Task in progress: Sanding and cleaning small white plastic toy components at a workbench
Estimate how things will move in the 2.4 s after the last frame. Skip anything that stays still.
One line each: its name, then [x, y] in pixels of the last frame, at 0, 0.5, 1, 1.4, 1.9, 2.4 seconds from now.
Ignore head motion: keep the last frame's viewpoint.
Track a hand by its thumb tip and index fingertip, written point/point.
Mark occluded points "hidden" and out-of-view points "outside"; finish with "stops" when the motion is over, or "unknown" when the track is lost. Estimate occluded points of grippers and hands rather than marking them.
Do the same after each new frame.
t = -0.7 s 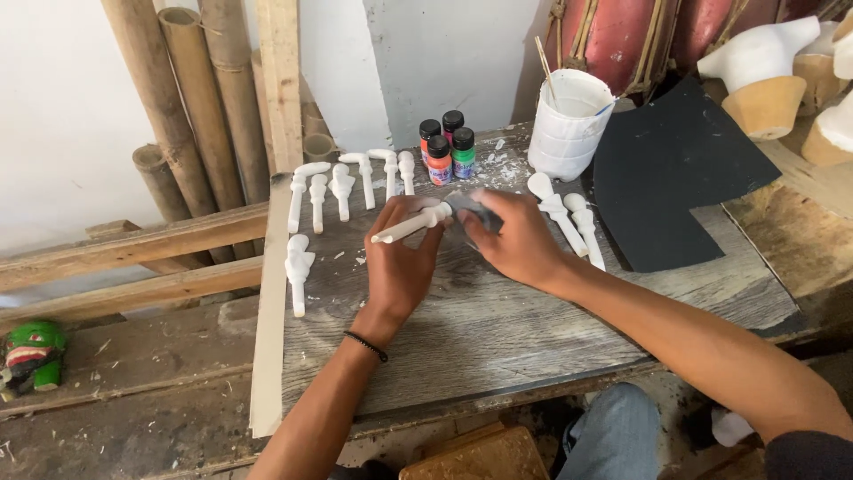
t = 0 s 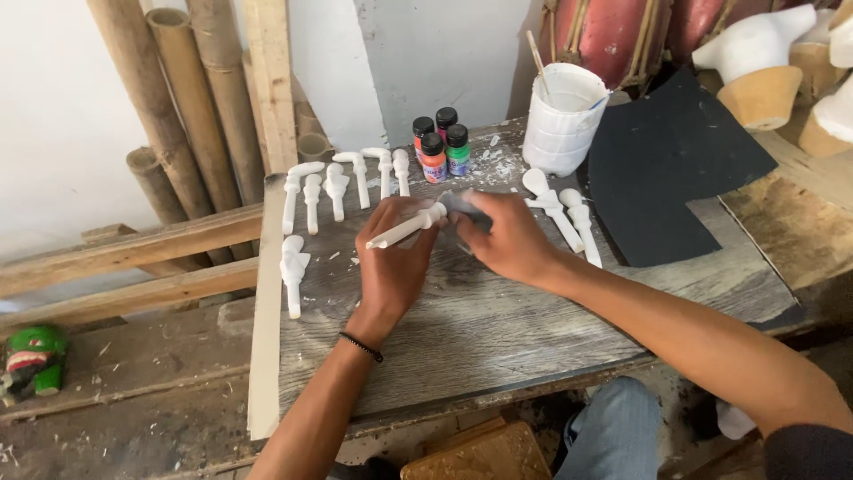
white plastic toy arm piece: [409, 227] [402, 232] [398, 206] [414, 190] [438, 202] [433, 193]
small folded gray sandpaper piece: [462, 207] [463, 220] [475, 195] [486, 189] [493, 199] [495, 211]
left hand: [441, 216]/[430, 211] [437, 215]/[422, 205] [428, 214]/[415, 202] [421, 209]/[409, 198] [429, 217]/[417, 197] [411, 202]/[393, 195]
right hand: [452, 219]/[455, 227] [444, 226]/[444, 227] [477, 190]/[475, 185] [488, 188]/[486, 178] [456, 204]/[461, 180] [454, 200]/[458, 184]

